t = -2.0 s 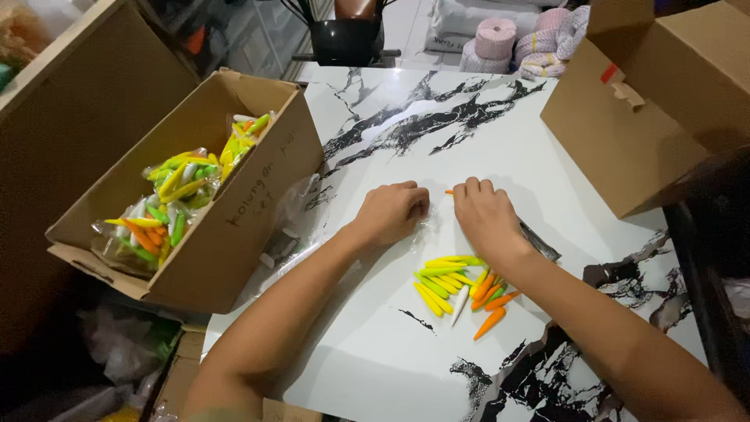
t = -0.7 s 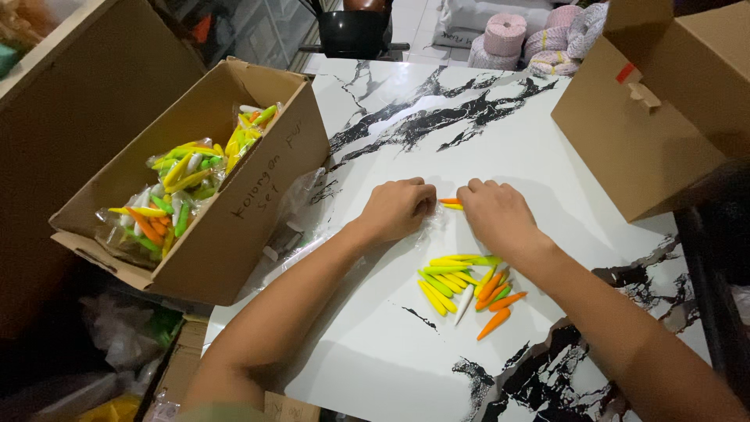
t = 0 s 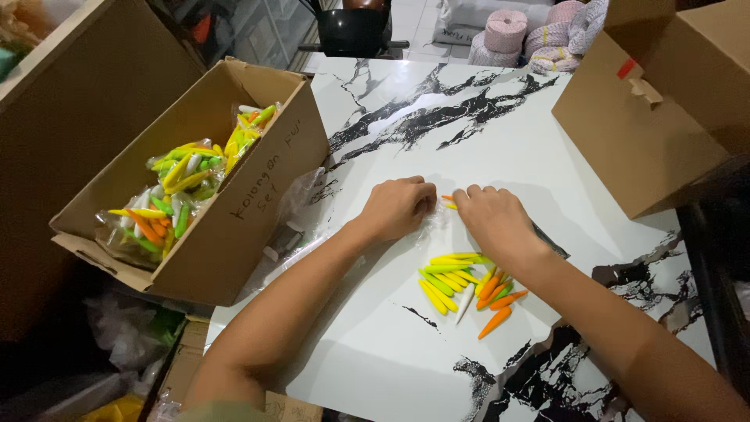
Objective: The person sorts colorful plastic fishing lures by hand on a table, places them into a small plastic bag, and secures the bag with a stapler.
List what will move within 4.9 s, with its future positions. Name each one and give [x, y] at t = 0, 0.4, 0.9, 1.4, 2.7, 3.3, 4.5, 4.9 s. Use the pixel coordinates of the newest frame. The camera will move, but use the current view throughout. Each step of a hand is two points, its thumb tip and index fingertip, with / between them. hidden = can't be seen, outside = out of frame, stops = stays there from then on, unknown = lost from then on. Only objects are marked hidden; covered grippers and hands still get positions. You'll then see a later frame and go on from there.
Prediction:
small clear plastic bag: [430, 226] [430, 227] [425, 175] [360, 100] [466, 403] stops
orange lure: [450, 198] [453, 205] [464, 205] stops
yellow lure: [452, 206] [454, 209] [467, 212] stops
left hand: [423, 203]/[426, 208] [422, 204]/[426, 210] [409, 165]/[426, 171] [335, 110]/[346, 43] [482, 377]/[457, 381] [485, 376]/[466, 386] stops
right hand: [480, 222]/[473, 210] [482, 221]/[474, 209] [519, 173]/[507, 172] [501, 255]/[489, 254] [439, 264]/[435, 251] [437, 261]/[434, 249] [436, 262]/[432, 249] [446, 250]/[441, 235]

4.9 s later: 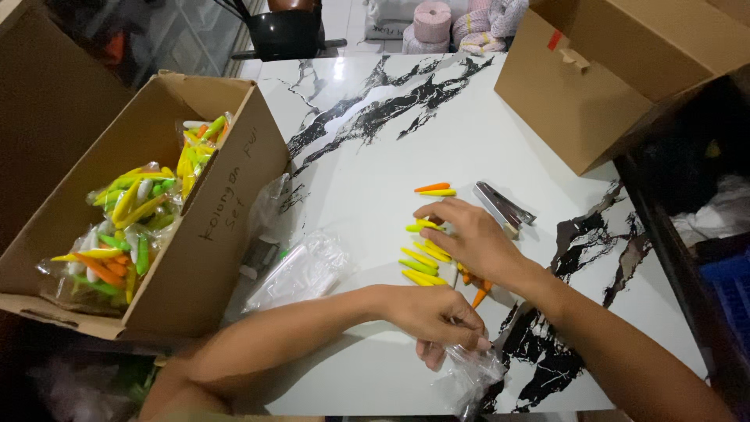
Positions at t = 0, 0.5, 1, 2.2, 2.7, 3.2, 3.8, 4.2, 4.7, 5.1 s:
small clear plastic bag: [471, 374] [467, 379] [467, 375] [393, 129] [388, 140] [393, 145] [389, 168] [387, 168] [381, 166] [372, 157]
metal stapler: [504, 207] [504, 207] [504, 207] [504, 207] [504, 207] [504, 207] [504, 207] [504, 207] [504, 207] [528, 229]
orange lure: [432, 188] [432, 188] [432, 188] [427, 187] [431, 168] stops
yellow lure: [438, 193] [438, 193] [438, 193] [429, 194] [441, 176] stops
yellow lure: [431, 225] [488, 177] [443, 197] [436, 200] [436, 200] [444, 186] [453, 183] stops
lime green lure: hidden [465, 187] [435, 204] [440, 183] stops
yellow lure: hidden [449, 234] [449, 234] [449, 234] [449, 234] [449, 234] [448, 231] [453, 199] [433, 191] [433, 191]
left hand: [484, 345]/[472, 360] [481, 345]/[468, 363] [481, 347]/[469, 362] [368, 127]/[389, 125] [369, 134]/[383, 140] [370, 133]/[388, 140] [364, 164]/[376, 165] [367, 164]/[376, 162] [349, 161]/[372, 167] [333, 155]/[361, 158]
right hand: [426, 233]/[418, 219] [486, 194]/[470, 167] [446, 202]/[434, 193] [440, 193]/[429, 193] [447, 185]/[436, 177] [439, 193]/[437, 190] [460, 239]/[448, 228] [466, 207]/[448, 193] [471, 189]/[474, 186] [518, 225]/[510, 206]

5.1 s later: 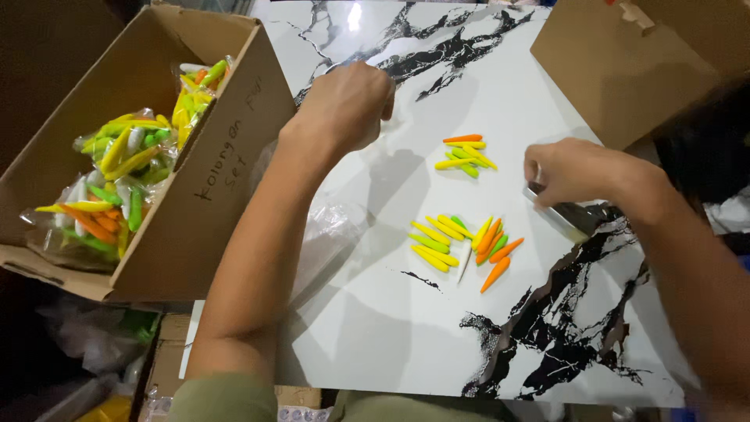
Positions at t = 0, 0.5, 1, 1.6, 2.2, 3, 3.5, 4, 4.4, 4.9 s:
metal stapler: [562, 216] [568, 224] [577, 237] stops
orange lure: [487, 236] [481, 238] [489, 162] stops
yellow lure: [482, 232] [474, 235] [484, 202] [498, 159] [498, 159] [498, 159] hidden hidden hidden hidden
lime green lure: hidden hidden [485, 234] [485, 234] [486, 242] [483, 254] [501, 161] [494, 135] hidden hidden
orange lure: hidden hidden [481, 256] [481, 256] [481, 256] [474, 267] [490, 162] [485, 140] [499, 144] [494, 141]
left hand: [346, 115]/[376, 120] [353, 114]/[381, 116] [370, 115]/[384, 113] [368, 114]/[378, 119] [349, 114]/[381, 115] [371, 116]/[382, 115] stops
right hand: [541, 207]/[535, 185] [487, 245]/[473, 233] [500, 172]/[497, 170] [508, 155]/[499, 143] [487, 255]/[485, 246] [485, 266]/[476, 258] [507, 173]/[497, 153] [494, 145]/[489, 128] [506, 141]/[495, 127] [482, 126]/[480, 122]

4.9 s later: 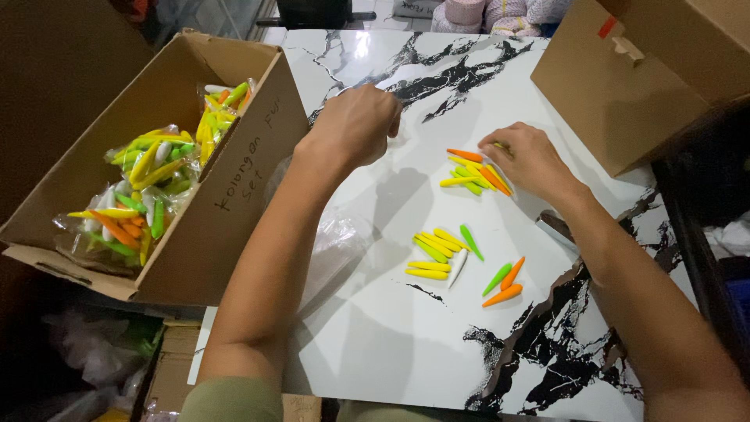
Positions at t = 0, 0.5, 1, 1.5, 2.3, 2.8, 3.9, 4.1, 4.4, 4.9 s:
green lure: [497, 278] [497, 278] [497, 278] [497, 278] [497, 278] [497, 278] [495, 282] [492, 281] [497, 268] [515, 170]
orange lure: [512, 273] [512, 273] [512, 273] [512, 273] [512, 273] [512, 273] [510, 280] [507, 278] [505, 276] [510, 178]
left hand: [376, 134]/[387, 135] [372, 136]/[387, 137] [375, 138]/[388, 136] [375, 134]/[386, 135] [373, 133]/[386, 134] [376, 134]/[384, 132] [357, 132]/[384, 135] stops
right hand: [484, 147]/[482, 144] [467, 149]/[473, 146] [503, 195]/[477, 146] [492, 193]/[474, 143] [446, 178]/[454, 138] [453, 171]/[463, 143] [514, 275]/[487, 281] [513, 277]/[491, 283] [512, 279]/[495, 262] [514, 188]/[512, 166]

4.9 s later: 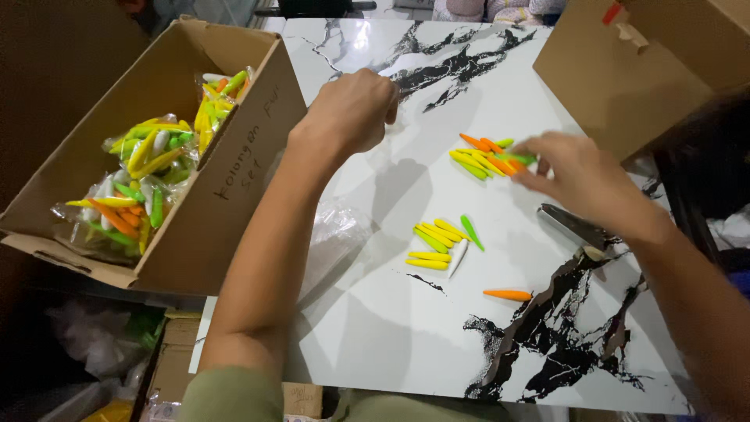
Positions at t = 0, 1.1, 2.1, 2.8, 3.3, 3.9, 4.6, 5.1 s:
green lure: [516, 158] [474, 145] stops
orange lure: [511, 165] [457, 120] stops
orange lure: [507, 294] [475, 222] [517, 120] stops
green lure: [471, 231] [471, 232] hidden [479, 164] stops
white lure: [457, 256] [457, 256] [457, 256] [457, 256] [457, 256] [457, 256] [452, 257] [463, 134]
yellow lure: hidden [450, 229] [450, 229] [448, 229] [505, 122] [483, 123] stops
yellow lure: hidden [441, 232] [441, 232] [432, 237] [488, 124] [466, 135] stops
yellow lure: hidden hidden [424, 233] [424, 233] [424, 233] [408, 201] [462, 252] [473, 130]
right hand: [515, 178]/[513, 155] [479, 232]/[469, 222] [465, 184]/[454, 180] [458, 236]/[433, 232] [510, 130]/[493, 117] [434, 192]/[410, 187] [466, 256]/[462, 254] [474, 137]/[471, 126]

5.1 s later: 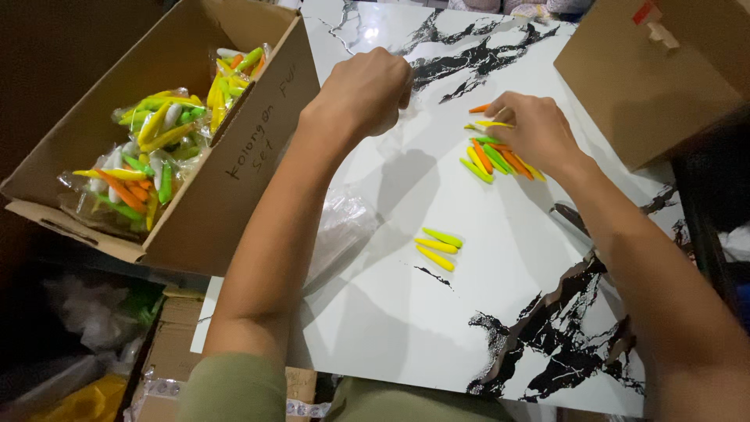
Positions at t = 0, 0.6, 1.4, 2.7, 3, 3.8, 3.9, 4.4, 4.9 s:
small clear plastic bag: [407, 113] [409, 114] [413, 116] [458, 108] [466, 118] [474, 112] [473, 112] stops
orange lure: [540, 116] [540, 116] [538, 116] [457, 89] [461, 92] [470, 99] [468, 100] [460, 98] hidden
yellow lure: [506, 117] [506, 117] [506, 117] [506, 117] [506, 117] [506, 117] [499, 148] [499, 133] [470, 95]
lime green lure: [443, 238] [446, 237] [489, 146] hidden hidden hidden hidden hidden hidden
yellow lure: [436, 245] [432, 240] [478, 153] hidden hidden hidden hidden hidden hidden
left hand: [363, 105]/[393, 108] [369, 105]/[396, 111] [375, 107]/[402, 113] [449, 101]/[478, 89] [450, 114]/[481, 103] [456, 94]/[479, 92] [445, 101]/[480, 90] [440, 101]/[475, 91] [454, 98]/[480, 78]
right hand: [492, 132]/[490, 120] [454, 247]/[441, 239] [550, 99]/[530, 92] [468, 98]/[462, 82] [491, 130]/[464, 132] [522, 149]/[503, 134] [513, 156]/[496, 144] [504, 144]/[494, 132] [489, 102]/[483, 108]

